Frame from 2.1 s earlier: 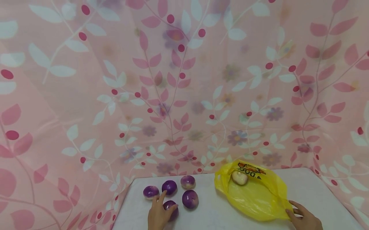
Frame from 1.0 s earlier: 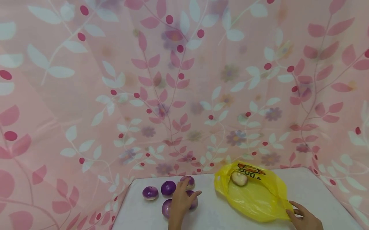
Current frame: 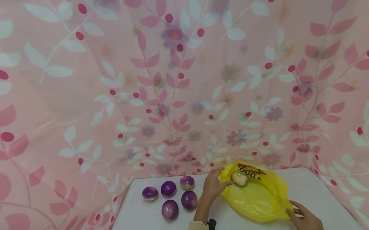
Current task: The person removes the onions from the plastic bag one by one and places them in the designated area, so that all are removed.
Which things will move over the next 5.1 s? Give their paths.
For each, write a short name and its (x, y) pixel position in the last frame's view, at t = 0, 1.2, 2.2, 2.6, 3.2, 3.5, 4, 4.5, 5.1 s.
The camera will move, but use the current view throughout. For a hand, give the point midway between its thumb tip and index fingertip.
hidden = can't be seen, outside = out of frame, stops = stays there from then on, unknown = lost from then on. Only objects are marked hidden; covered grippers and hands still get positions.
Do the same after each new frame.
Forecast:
left hand: (227, 176) (242, 178) (245, 180) stops

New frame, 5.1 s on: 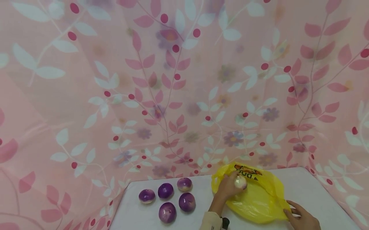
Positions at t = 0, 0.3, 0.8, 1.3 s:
pale white onion with a purple tinge: (240, 183) (239, 181) (238, 178) (232, 173)
left hand: (243, 182) (241, 181) (239, 178) (233, 175)

